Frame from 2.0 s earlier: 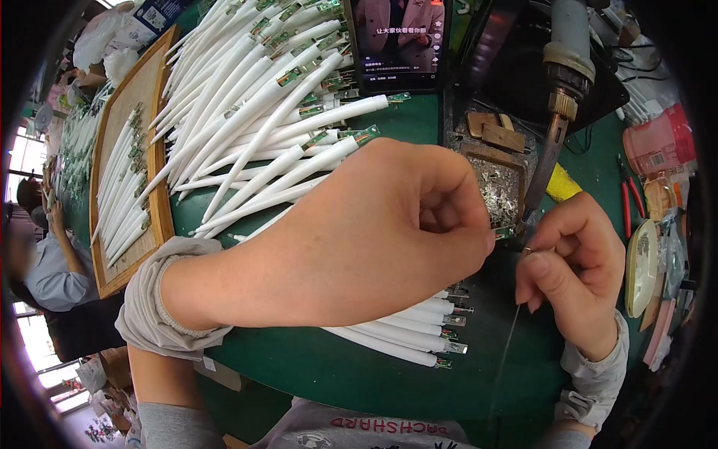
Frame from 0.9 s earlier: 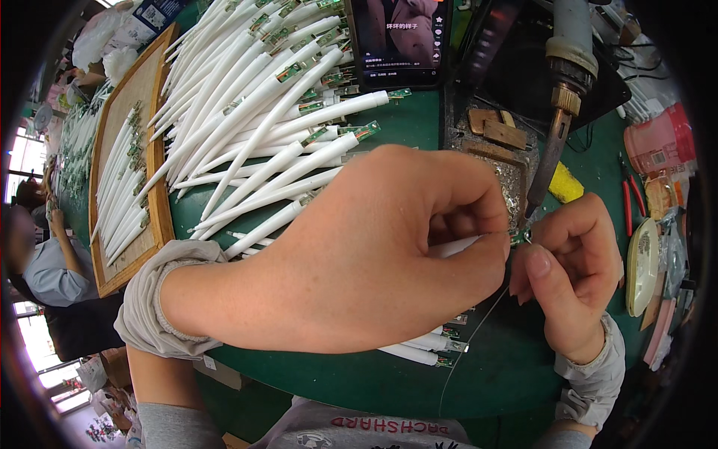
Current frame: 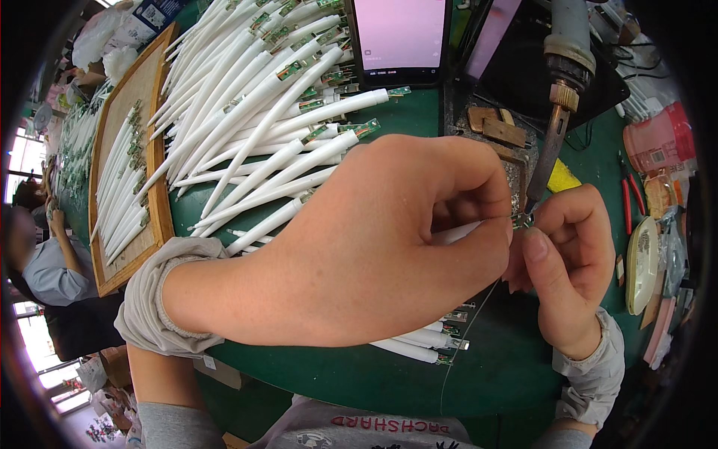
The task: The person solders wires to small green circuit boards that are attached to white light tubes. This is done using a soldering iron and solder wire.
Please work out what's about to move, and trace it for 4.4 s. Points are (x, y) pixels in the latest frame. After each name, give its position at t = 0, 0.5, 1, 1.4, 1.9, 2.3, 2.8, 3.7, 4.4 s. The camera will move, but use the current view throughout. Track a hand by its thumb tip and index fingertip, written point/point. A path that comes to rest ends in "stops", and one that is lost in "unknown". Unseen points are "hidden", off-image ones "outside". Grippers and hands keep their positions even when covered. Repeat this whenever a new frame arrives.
thin solder wire: (473, 317) (478, 325) (478, 330) (481, 333) (477, 364) (481, 382) (492, 327) (484, 320) (483, 311)
white tube with green circuit board: (443, 236) (443, 257) (440, 293) (433, 285) (377, 308) (361, 325) (378, 311) hidden hidden
white tube with green circuit board: (265, 227) (265, 227) (265, 227) (265, 227) (310, 239) (353, 249) (410, 263) (437, 233) (452, 217)
left hand: (489, 240)/(487, 232) (479, 272)/(484, 262) (474, 278)/(489, 257) (469, 296)/(478, 276) (355, 158)/(364, 135) (284, 222)/(277, 200) (414, 275)/(422, 250) (468, 255)/(461, 247) (482, 235)/(476, 233)
right hand: (528, 244)/(537, 222) (523, 261)/(538, 238) (501, 274)/(518, 244) (500, 286)/(517, 266) (474, 319)/(483, 307) (470, 332)/(482, 322) (496, 296)/(507, 255) (529, 258)/(541, 241) (533, 246)/(545, 223)

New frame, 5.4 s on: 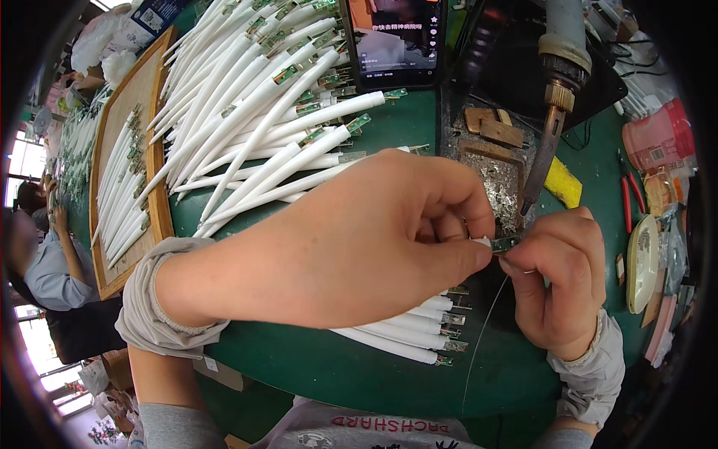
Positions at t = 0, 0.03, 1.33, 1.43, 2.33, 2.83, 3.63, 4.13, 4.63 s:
thin solder wire: (487, 318) (487, 318) (482, 305) (481, 305) (505, 313) (502, 311) (456, 318) (457, 318) (474, 320)
white tube with green circuit board: (443, 244) (443, 243) (441, 221) (439, 221) (437, 259) hidden hidden hidden hidden
white tube with green circuit board: hidden hidden hidden hidden (291, 190) (346, 208) (451, 246) (421, 245) (429, 241)
left hand: (472, 263)/(466, 257) (473, 264)/(467, 255) (479, 234)/(476, 221) (480, 233)/(477, 220) (466, 279)/(463, 262) (362, 249)/(369, 223) (444, 262)/(465, 227) (452, 264)/(452, 242) (462, 259)/(449, 251)
right hand: (503, 262)/(513, 246) (502, 260)/(514, 245) (539, 222)/(556, 218) (539, 225)/(556, 218) (533, 221)/(540, 213) (525, 227)/(534, 217) (489, 262)/(498, 235) (490, 263)/(498, 237) (493, 260)/(508, 245)

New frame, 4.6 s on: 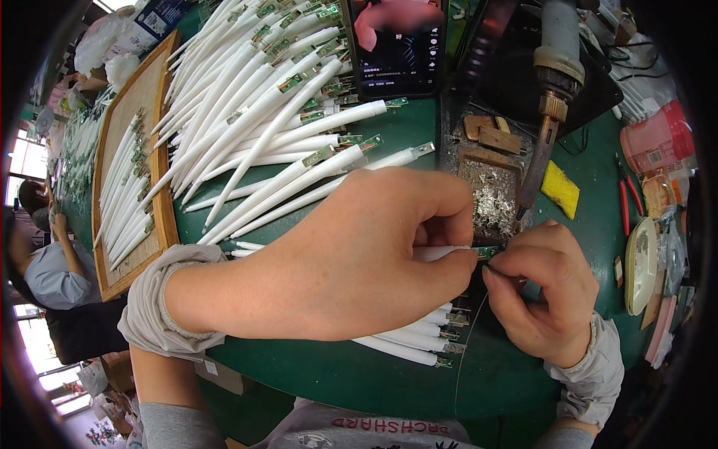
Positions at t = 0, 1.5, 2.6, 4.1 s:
thin solder wire: (471, 328) (478, 319) (482, 322) (509, 334)
white tube with green circuit board: (426, 254) (435, 230) (438, 250) (435, 241)
left hand: (459, 270)/(447, 262) (474, 237)/(466, 228) (465, 270)/(460, 258) (466, 257)/(460, 246)
right hand: (490, 270)/(503, 255) (507, 246)/(523, 241) (501, 289)/(503, 261) (521, 270)/(544, 251)

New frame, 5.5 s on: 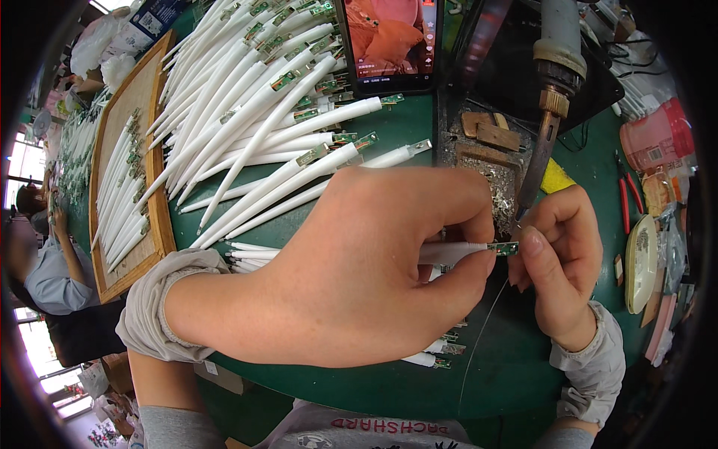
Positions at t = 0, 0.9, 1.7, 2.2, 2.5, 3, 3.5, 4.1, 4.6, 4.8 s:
thin solder wire: (487, 318) (483, 317) (470, 317) (466, 320) (464, 320) (478, 321) (480, 320) (475, 316) stops
white tube with green circuit board: (296, 182) (296, 182) (447, 246) (421, 265) (424, 262) (443, 231) (443, 233) (426, 229) (416, 230) (418, 234)
left hand: (467, 263)/(468, 250) (430, 264)/(440, 237) (423, 256)/(430, 230) (455, 283)/(456, 254) (461, 275)/(450, 258) (466, 236)/(473, 220) (459, 235)/(471, 218) (474, 230)/(471, 225) (462, 236)/(455, 232) (461, 237)/(455, 231)
right hand: (526, 238)/(535, 227) (510, 239)/(520, 231) (502, 264)/(501, 235) (497, 273)/(502, 246) (504, 266)/(505, 240) (524, 251)/(529, 241) (524, 253)/(529, 238) (525, 247)/(528, 232) (532, 240)/(534, 224) (531, 237)/(534, 221)

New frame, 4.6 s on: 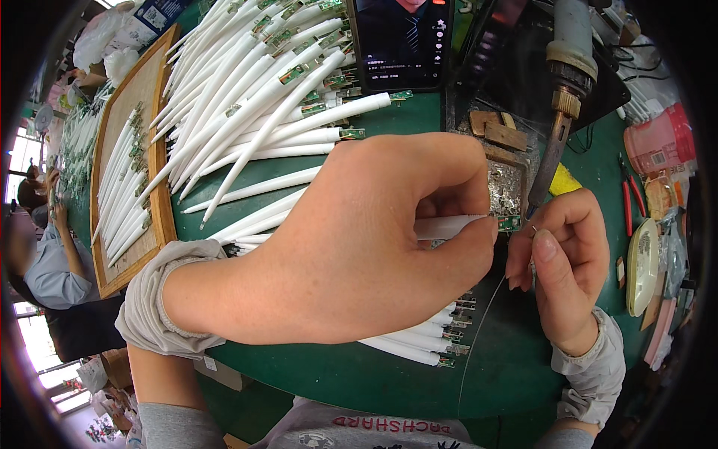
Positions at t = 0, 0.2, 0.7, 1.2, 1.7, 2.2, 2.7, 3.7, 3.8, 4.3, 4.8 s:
thin solder wire: (485, 312) (484, 312) (479, 316) (510, 321) (489, 324) (471, 319) (469, 324) (482, 325) (482, 326) (480, 321) (483, 319)
white tube with green circuit board: (429, 228) (430, 231) (442, 293) hidden hidden hidden hidden hidden hidden hidden hidden
white tube with green circuit board: (267, 223) (267, 223) (267, 223) (267, 223) (342, 242) (425, 262) (423, 262) (439, 236) (438, 234) (437, 224) (450, 215)
left hand: (471, 235)/(464, 230) (470, 235)/(464, 230) (456, 269)/(474, 250) (429, 315)/(443, 294) (401, 247)/(406, 228) (454, 275)/(457, 251) (460, 278)/(455, 263) (483, 243)/(478, 235) (485, 242)/(479, 234) (483, 233)/(478, 225) (484, 228)/(476, 219)
right hand: (539, 240)/(541, 225) (538, 238)/(541, 222) (529, 237)/(536, 220) (556, 219)/(550, 219) (513, 254)/(519, 232) (494, 274)/(500, 246) (490, 275)/(499, 250) (537, 249)/(542, 233) (536, 248)/(543, 230) (534, 248)/(538, 228) (549, 237)/(547, 222)

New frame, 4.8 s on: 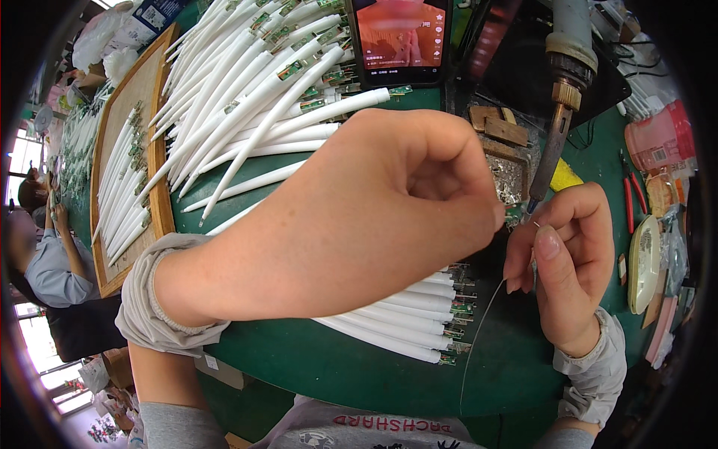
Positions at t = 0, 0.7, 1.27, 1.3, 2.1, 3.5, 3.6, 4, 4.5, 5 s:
white tube with green circuit board: (449, 210) (440, 229) (433, 254) (433, 254) hidden hidden hidden hidden hidden hidden
white tube with green circuit board: (241, 216) (241, 216) (241, 216) (241, 216) (241, 216) (423, 261) stops
left hand: (484, 224)/(476, 214) (488, 237)/(485, 226) (468, 265)/(468, 255) (468, 266)/(469, 255) (354, 238)/(351, 227) (456, 278)/(451, 258) stops
right hand: (550, 232)/(548, 218) (546, 232)/(550, 217) (538, 241)/(548, 223) (539, 240)/(548, 222) (531, 240)/(540, 225) (493, 271)/(502, 246) (492, 271)/(501, 245) stops

